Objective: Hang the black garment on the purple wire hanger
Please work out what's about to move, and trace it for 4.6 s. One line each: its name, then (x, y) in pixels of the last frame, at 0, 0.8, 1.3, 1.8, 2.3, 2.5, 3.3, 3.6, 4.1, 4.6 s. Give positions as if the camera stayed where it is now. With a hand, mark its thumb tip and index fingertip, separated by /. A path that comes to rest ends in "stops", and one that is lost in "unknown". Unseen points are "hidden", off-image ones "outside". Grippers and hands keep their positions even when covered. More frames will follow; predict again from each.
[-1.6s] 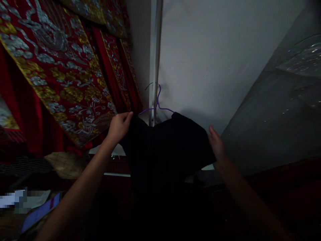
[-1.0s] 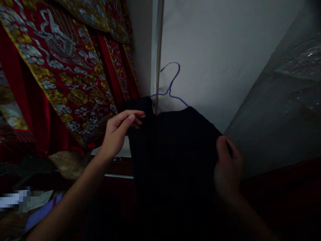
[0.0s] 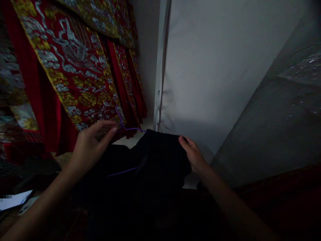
black garment: (143, 177) (160, 166) (161, 165) (157, 164) (157, 165) (156, 164) (157, 164) (158, 162) (163, 157) (162, 156)
purple wire hanger: (128, 131) (157, 110) (159, 114) stops
left hand: (116, 131)/(116, 127) (152, 160)/(154, 156) (159, 176)/(163, 173) (162, 179)/(155, 175) (161, 177)/(153, 173) (161, 177)/(154, 176) (152, 172)/(146, 168) (152, 160)/(142, 155) (150, 127)/(142, 124) (158, 129)/(150, 124)
right hand: (178, 137)/(173, 141) (204, 127)/(197, 127) (173, 185)/(174, 180) (162, 182)/(160, 177) (158, 183)/(155, 182) (158, 183)/(156, 181) (154, 183)/(152, 187) (154, 179)/(150, 180) (157, 179)/(154, 182) (162, 161)/(159, 160)

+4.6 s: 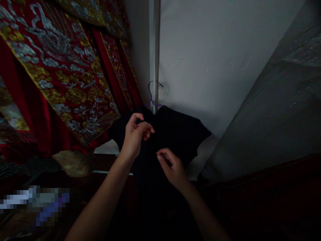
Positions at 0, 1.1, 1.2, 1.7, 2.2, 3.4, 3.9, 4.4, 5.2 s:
black garment: (156, 151) (154, 158) (153, 160) (156, 156) (157, 157) (161, 154) (163, 153) (160, 173) (159, 190)
left hand: (151, 124)/(143, 119) (152, 134)/(144, 131) (150, 132)/(142, 129) (153, 122)/(147, 115) (154, 123)/(150, 116) (152, 138)/(152, 127) (154, 148)/(155, 140) (143, 137)/(142, 134) (177, 228)/(180, 203)
right hand: (158, 156)/(156, 155) (152, 132)/(156, 137) (150, 130)/(153, 135) (151, 118)/(156, 122) (153, 117)/(156, 121) (162, 105)/(161, 112) (214, 113)/(211, 118) (184, 159)/(182, 159) (175, 174)/(165, 189)

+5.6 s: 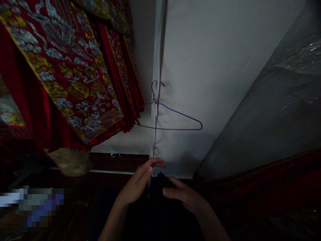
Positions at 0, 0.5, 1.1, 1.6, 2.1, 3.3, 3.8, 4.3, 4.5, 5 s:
black garment: (160, 204) (182, 197) (183, 190) (178, 177) (168, 161) (165, 154) (163, 158) (157, 167) (166, 162) (172, 140)
purple wire hanger: (157, 113) (157, 113) (157, 113) (157, 113) (157, 113) (157, 110) (159, 108) (158, 109) (162, 107) (152, 94)
left hand: (152, 167)/(162, 163) (165, 182)/(158, 182) (162, 167)/(154, 177) (155, 171)/(155, 174) (148, 157)/(151, 152) (112, 138)/(115, 135) (103, 138)/(106, 137) (132, 127)/(128, 129) (138, 139)/(135, 136) (136, 117)/(136, 117)
right hand: (162, 191)/(156, 184) (199, 167)/(191, 170) (197, 151)/(200, 157) (203, 119)/(199, 119) (177, 111)/(176, 110) (187, 111)/(181, 110) (188, 110)/(184, 109) (187, 117)/(184, 116) (201, 109)/(198, 114) (212, 77)/(198, 87)

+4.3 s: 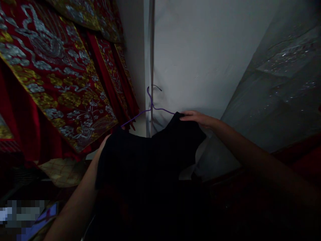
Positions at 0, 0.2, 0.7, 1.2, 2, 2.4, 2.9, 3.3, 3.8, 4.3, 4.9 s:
black garment: (153, 171) (161, 165) (166, 143) (134, 162) (119, 196) (146, 155) (147, 165) (142, 166) (143, 165) (153, 165) (147, 158)
purple wire hanger: (152, 112) (155, 111) (147, 99) (116, 122) (138, 135) (159, 102) (153, 117) stops
left hand: (126, 132)/(123, 135) (132, 144)/(130, 141) (130, 122)/(130, 122) (121, 116)/(122, 116) (141, 118)/(145, 127) unknown
right hand: (179, 120)/(177, 118) (193, 111)/(190, 116) (199, 82)/(188, 91) (179, 217)/(148, 172) (157, 160)/(158, 133) (175, 132)/(179, 109) (187, 145)/(192, 133) (145, 175)/(144, 184) (150, 178)/(149, 186) (154, 177)/(152, 187) (158, 120)/(157, 127)

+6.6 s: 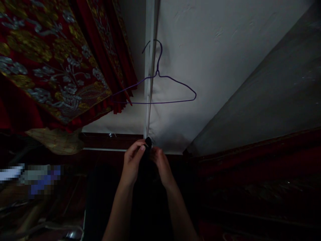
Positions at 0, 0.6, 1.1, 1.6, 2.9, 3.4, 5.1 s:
black garment: (146, 174) (151, 186) (144, 157) (150, 163) (152, 154) (157, 153) (156, 140)
purple wire hanger: (155, 86) (155, 86) (155, 86) (155, 86) (166, 87) (166, 87) (154, 81)
left hand: (145, 146)/(148, 147) (143, 160)/(146, 157) (131, 147)/(130, 154) unknown
right hand: (158, 149)/(148, 151) (157, 142)/(154, 146) (155, 101)/(154, 104) (173, 114)/(181, 120) (179, 115)/(186, 121) (188, 114)/(183, 112) (208, 100)/(194, 103)

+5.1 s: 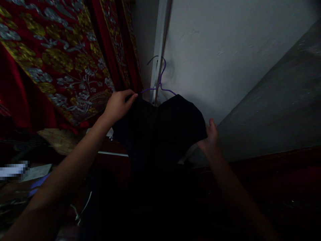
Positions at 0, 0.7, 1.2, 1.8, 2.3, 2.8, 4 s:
black garment: (158, 147) (158, 155) (149, 150) (143, 146) (155, 134) (152, 149) (150, 147)
purple wire hanger: (159, 91) (145, 93) (144, 84) (142, 77) (156, 67) (154, 92) (154, 92)
left hand: (137, 95)/(138, 98) (133, 81)/(141, 95) unknown
right hand: (209, 112)/(196, 114) (191, 150)/(185, 143) (163, 136)/(161, 126) (188, 91)/(186, 99) (206, 91)/(199, 97) unknown

